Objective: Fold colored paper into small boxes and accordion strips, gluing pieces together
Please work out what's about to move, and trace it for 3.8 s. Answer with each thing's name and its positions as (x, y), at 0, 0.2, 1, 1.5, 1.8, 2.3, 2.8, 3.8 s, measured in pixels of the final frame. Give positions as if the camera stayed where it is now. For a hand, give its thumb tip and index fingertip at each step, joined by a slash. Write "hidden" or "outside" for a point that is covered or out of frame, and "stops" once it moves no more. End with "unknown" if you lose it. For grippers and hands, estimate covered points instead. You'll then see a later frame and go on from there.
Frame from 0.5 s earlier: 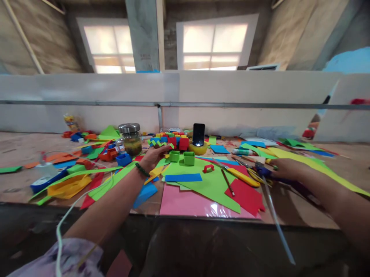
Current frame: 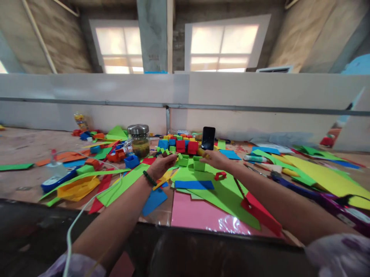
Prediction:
larger green paper box: (199, 164) (199, 164) (215, 201) (222, 210) (223, 207) (229, 208) stops
green accordion paper strip: (165, 151) (170, 152) (169, 151) (177, 156) (178, 159) (211, 172) (226, 170) (210, 169)
left hand: (178, 154)/(176, 155) (180, 154)/(178, 155) (177, 152)/(176, 154) (184, 160)/(184, 159) (188, 166)/(187, 162) (218, 193)/(217, 183) (239, 195)/(229, 192) (219, 171)/(213, 166)
right hand: (202, 157)/(204, 156) (200, 151)/(204, 155) (219, 189)/(222, 192) (224, 197)/(222, 197) (220, 195)/(221, 191) (215, 179)/(215, 157) (231, 179)/(229, 162) (271, 186)/(274, 184)

